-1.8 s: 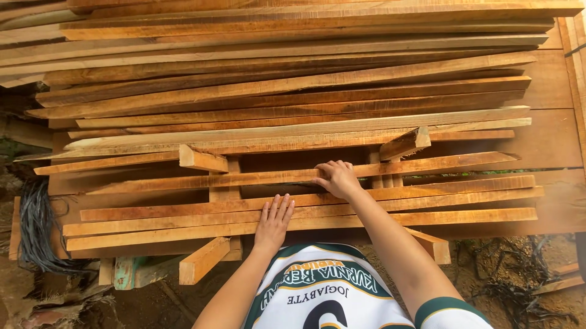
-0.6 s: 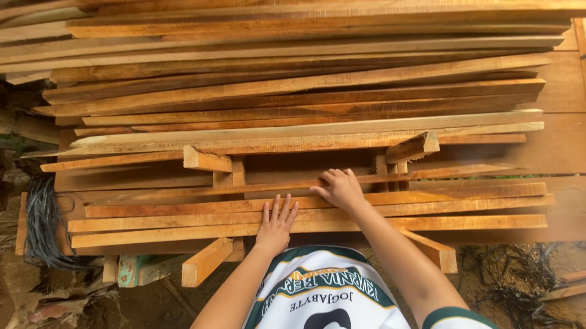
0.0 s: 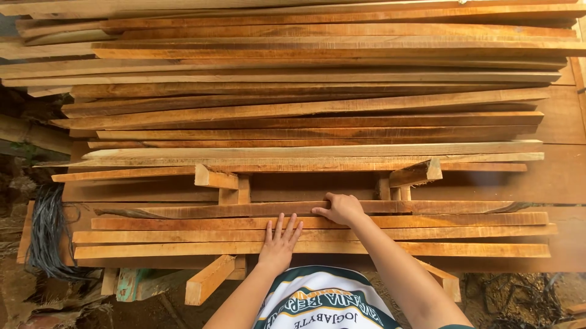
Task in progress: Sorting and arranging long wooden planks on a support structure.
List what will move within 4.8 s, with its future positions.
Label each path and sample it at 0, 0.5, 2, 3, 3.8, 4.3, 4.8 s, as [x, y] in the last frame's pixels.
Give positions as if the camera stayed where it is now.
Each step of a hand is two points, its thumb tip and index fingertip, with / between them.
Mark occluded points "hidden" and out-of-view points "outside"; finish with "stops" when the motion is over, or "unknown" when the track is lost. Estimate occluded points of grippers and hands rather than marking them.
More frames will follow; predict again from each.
tapered plank with dark bark edges: [309, 208] [302, 208] [309, 212] [313, 197] [293, 217] [305, 244] [307, 238]
slightly bowed golden plank: [311, 248] [311, 248] [311, 248] [306, 242] [311, 228] [314, 218] [314, 218]
left hand: [284, 248]/[299, 221] [284, 249]/[299, 223] [289, 247]/[294, 236] [295, 251]/[299, 235] [311, 253]/[314, 245] [287, 253]/[283, 244] [287, 244]/[287, 232]
right hand: [312, 211]/[330, 204] [319, 213]/[333, 206] [309, 219]/[331, 211] [314, 208]/[338, 200] [315, 232]/[328, 213] [324, 256]/[329, 243] [318, 246]/[319, 232]

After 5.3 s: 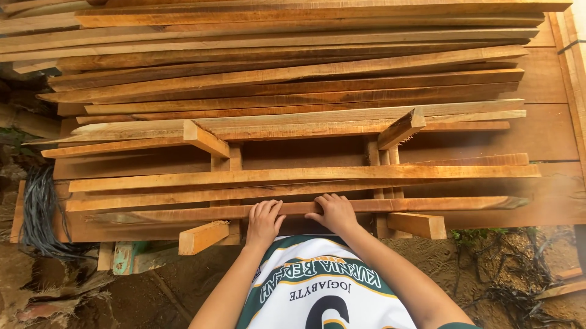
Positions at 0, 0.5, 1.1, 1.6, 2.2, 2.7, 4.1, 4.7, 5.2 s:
slightly bowed golden plank: [305, 175] [305, 175] [305, 175] [303, 173] [305, 167] [305, 158] stops
left hand: [285, 216]/[282, 202] [285, 218]/[278, 204] [288, 216]/[280, 201] [288, 216]/[280, 202] [289, 217]/[281, 202] [290, 218]/[282, 204] [281, 226]/[275, 197] [288, 218]/[276, 193] [278, 202]/[275, 190]
right hand: [309, 215]/[316, 200] [305, 216]/[319, 205] [305, 215]/[319, 203] [302, 190]/[304, 158] [310, 177]/[312, 164] [306, 167]/[304, 149] [300, 206]/[311, 180] [307, 189]/[309, 171] [316, 198]/[318, 187]

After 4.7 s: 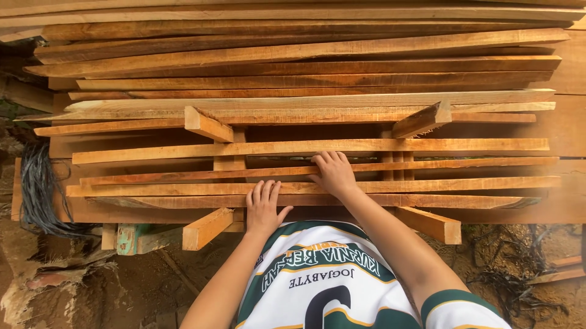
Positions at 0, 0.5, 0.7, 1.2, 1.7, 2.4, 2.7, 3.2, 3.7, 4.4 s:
slightly bowed golden plank: [311, 146] [311, 146] [311, 146] [311, 146] [311, 146] [311, 146] [311, 146] [311, 146] [307, 163] [309, 160]
left hand: [291, 208]/[279, 182] [281, 191]/[278, 178] [286, 187]/[276, 182] [290, 202]/[279, 180] [293, 205]/[282, 179] [293, 205]/[277, 173] [289, 206]/[271, 166] [291, 206]/[271, 170] stops
right hand: [312, 179]/[315, 160] [321, 189]/[324, 177] [315, 186]/[322, 178] [311, 191]/[326, 184] [311, 182]/[314, 161] [312, 178]/[318, 164] [306, 180]/[321, 172] [306, 176]/[313, 167] [316, 167]/[321, 158] [310, 167]/[320, 157]

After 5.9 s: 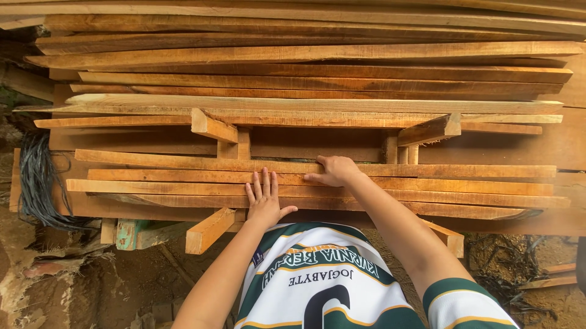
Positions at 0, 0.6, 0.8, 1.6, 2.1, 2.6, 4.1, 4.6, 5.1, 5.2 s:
left hand: [297, 207]/[274, 172] [296, 208]/[277, 174] [297, 207]/[277, 172] [295, 206]/[276, 172] [288, 210]/[286, 160] [289, 212]/[287, 162] [291, 215]/[286, 165] [298, 218]/[285, 167] [279, 144]/[270, 122] [269, 145]/[263, 124]
right hand: [306, 177]/[320, 166] [284, 170]/[294, 164] [284, 173]/[291, 162] [287, 183]/[296, 155] [331, 212]/[330, 161] [331, 213]/[331, 162] [331, 216]/[330, 166] [333, 217]/[330, 167] [322, 151]/[330, 130] [322, 146]/[327, 128]

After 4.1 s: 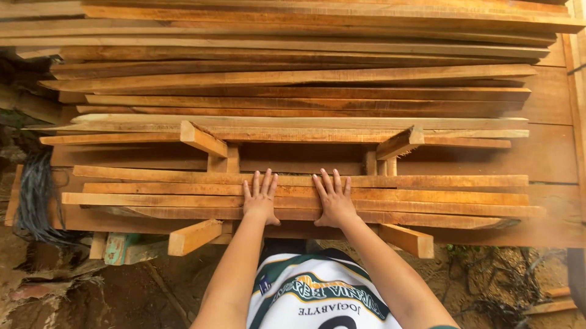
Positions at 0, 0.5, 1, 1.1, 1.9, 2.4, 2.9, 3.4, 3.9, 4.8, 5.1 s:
long orange wooden plank: [282, 137] [282, 137] [282, 137] [286, 140] [287, 129] [284, 197] [293, 206] [295, 214] [296, 216] stops
left hand: [279, 224]/[274, 176] [286, 227]/[274, 178] [269, 157]/[260, 136] [260, 158]/[255, 138] [265, 148]/[266, 123] [279, 206]/[281, 189] [272, 214]/[274, 196] [279, 211]/[274, 208] [274, 223]/[272, 208] [278, 214]/[276, 207] [280, 222]/[278, 208]
right hand: [318, 226]/[316, 176] [319, 226]/[316, 178] [309, 162]/[316, 143] [310, 158]/[314, 142] [311, 145]/[322, 121] [315, 207]/[321, 190] [321, 215]/[326, 197] [311, 219]/[320, 203] [316, 222]/[315, 207] [321, 215]/[325, 207] [317, 223]/[323, 209]

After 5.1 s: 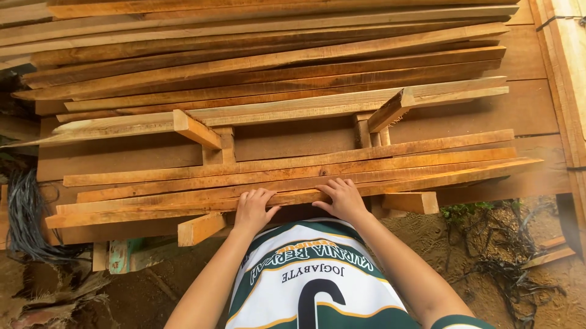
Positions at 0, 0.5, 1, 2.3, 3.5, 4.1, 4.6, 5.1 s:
pale plank with dark pointed tip: [274, 115] [274, 115] [274, 115] [289, 114] [286, 181] [290, 188] [293, 189] [297, 188]
left hand: [278, 209]/[274, 195] [278, 206]/[274, 191] [289, 210]/[289, 190] [258, 133]/[254, 123] [273, 191]/[271, 176] [279, 203]/[272, 185] [279, 205]/[275, 189] [278, 207]/[277, 188]
right hand: [315, 204]/[318, 189] [310, 200]/[314, 186] [302, 187]/[305, 172] [319, 125]/[321, 114] [313, 186]/[323, 170] [315, 191]/[323, 180] stops

